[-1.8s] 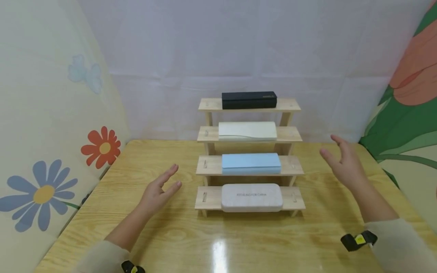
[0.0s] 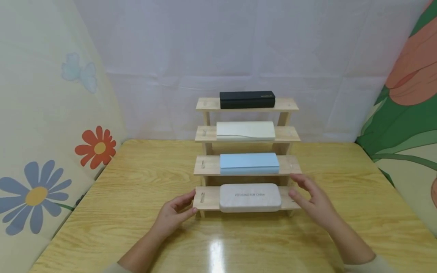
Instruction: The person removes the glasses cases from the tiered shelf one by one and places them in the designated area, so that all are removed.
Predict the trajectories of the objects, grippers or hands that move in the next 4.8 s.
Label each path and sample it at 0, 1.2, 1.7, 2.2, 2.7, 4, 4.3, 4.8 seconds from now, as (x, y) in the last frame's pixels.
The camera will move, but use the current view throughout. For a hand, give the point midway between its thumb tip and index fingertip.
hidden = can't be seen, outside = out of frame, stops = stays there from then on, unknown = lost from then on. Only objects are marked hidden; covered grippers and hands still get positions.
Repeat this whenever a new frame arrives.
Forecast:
light gray rounded glasses case: (250, 197) (250, 197) (250, 198) (250, 198) (250, 198) (276, 189) (283, 184) (300, 167)
right hand: (274, 182) (250, 196) (242, 196) (240, 196) (241, 196) (267, 189) (275, 183) (292, 169)

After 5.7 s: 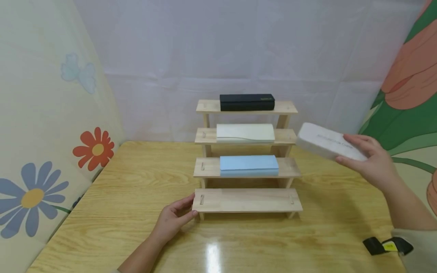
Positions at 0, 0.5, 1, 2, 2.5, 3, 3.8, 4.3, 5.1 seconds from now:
light gray rounded glasses case: (331, 144) (339, 146) (339, 156) (331, 176) (330, 179) (329, 181) (329, 180) (331, 177) (333, 176)
right hand: (324, 145) (331, 147) (331, 157) (323, 175) (321, 179) (320, 180) (319, 181) (323, 178) (331, 179)

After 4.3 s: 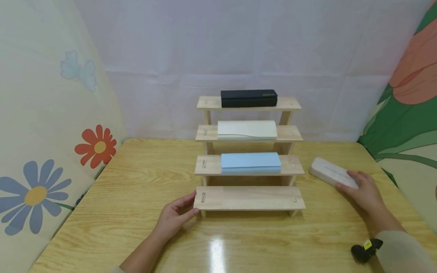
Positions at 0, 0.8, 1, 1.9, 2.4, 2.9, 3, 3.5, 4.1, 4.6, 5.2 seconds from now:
light gray rounded glasses case: (335, 174) (337, 174) (338, 173) (336, 164) stops
right hand: (326, 175) (335, 177) (336, 176) (337, 168) (336, 167) (334, 159) (332, 158) (320, 152) (301, 153) (286, 156) (269, 158)

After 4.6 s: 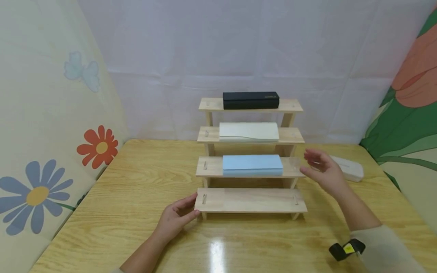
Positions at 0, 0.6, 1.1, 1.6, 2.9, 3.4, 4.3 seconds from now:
light blue glasses case: (253, 165) (253, 165) (253, 165) (253, 165) (253, 166) (253, 165) (263, 159)
right hand: (288, 158) (270, 160) (261, 161) (252, 162) (242, 166) (243, 166) (253, 160)

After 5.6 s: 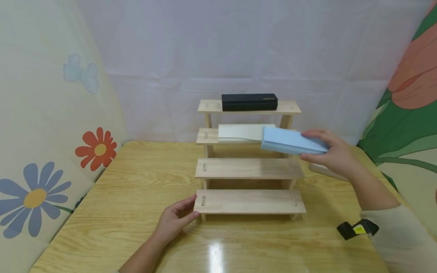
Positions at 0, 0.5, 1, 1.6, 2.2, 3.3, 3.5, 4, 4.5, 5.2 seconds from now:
light blue glasses case: (294, 142) (313, 137) (329, 140) (341, 146) (344, 157) (337, 173) (335, 176) (334, 179) (333, 181) (332, 183)
right hand: (286, 144) (304, 140) (319, 142) (331, 148) (333, 158) (326, 175) (324, 178) (323, 180) (321, 182) (319, 185)

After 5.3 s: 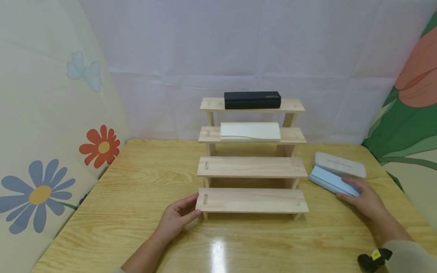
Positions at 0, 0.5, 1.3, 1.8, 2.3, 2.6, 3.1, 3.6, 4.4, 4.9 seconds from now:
light blue glasses case: (335, 182) (336, 182) (339, 181) (340, 180) (341, 179) (342, 178) (344, 176) stops
right hand: (323, 184) (324, 184) (333, 183) (338, 182) (342, 180) (343, 179) (346, 177) (347, 176) (345, 174) (345, 167)

